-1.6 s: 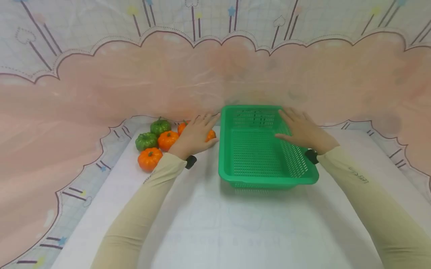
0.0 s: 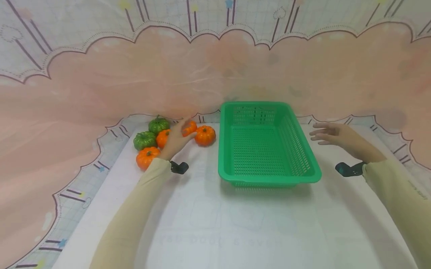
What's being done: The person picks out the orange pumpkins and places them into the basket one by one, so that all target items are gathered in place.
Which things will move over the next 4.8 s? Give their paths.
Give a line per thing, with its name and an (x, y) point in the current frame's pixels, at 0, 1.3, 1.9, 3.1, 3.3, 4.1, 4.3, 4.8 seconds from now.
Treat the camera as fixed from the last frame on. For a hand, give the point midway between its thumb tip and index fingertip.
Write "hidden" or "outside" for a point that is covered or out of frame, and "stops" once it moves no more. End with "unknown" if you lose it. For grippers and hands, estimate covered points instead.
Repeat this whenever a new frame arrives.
left hand: (191, 124) (196, 132) (196, 133) (196, 135) stops
right hand: (309, 132) (303, 146) stops

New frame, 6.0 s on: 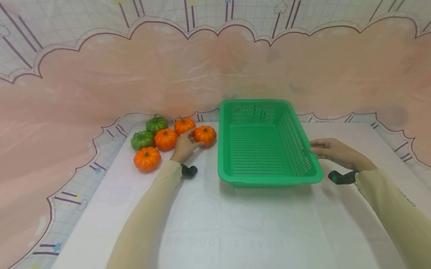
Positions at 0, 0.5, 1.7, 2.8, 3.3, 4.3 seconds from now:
small orange pumpkin: (205, 136) (202, 132) (191, 118) (216, 106) (237, 105) (265, 110)
left hand: (196, 135) (194, 131) (181, 117) (208, 104) (228, 103) (256, 108)

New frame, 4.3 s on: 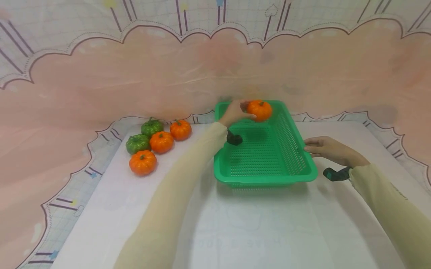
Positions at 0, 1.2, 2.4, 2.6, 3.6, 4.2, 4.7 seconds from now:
small orange pumpkin: (259, 111) (269, 117) (267, 132) (267, 133) (267, 136) (268, 139) (269, 139)
left hand: (251, 109) (262, 115) (260, 128) (260, 130) stops

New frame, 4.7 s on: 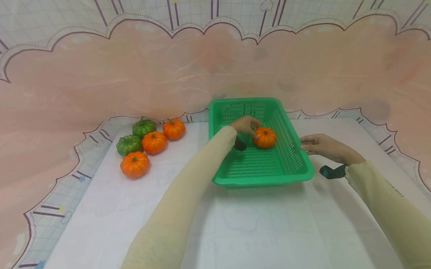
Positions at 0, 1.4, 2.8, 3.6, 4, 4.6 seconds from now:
left hand: (255, 131) (258, 113) (245, 100) (215, 106) (195, 111) (169, 119)

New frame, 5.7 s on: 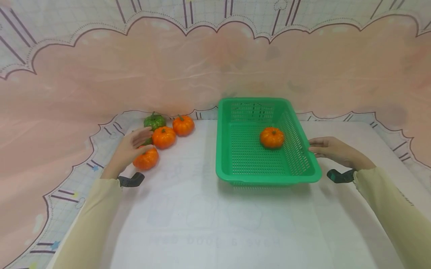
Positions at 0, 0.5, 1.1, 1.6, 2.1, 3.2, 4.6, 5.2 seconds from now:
left hand: (149, 136) (142, 143) (136, 150) (133, 154) (135, 155) (141, 154) (145, 154) (145, 154)

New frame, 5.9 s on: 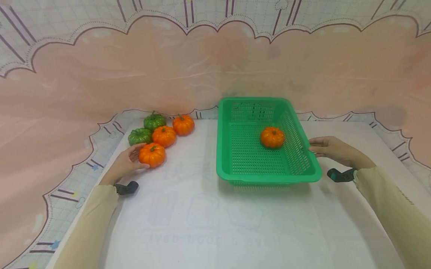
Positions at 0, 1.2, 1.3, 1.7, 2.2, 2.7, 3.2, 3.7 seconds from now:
small orange pumpkin: (152, 155) (151, 153) (150, 152) (152, 149) (155, 144) (160, 140) (165, 137) (175, 133)
left hand: (144, 154) (143, 153) (143, 152) (143, 148) (147, 143) (151, 139) (158, 136) (167, 133)

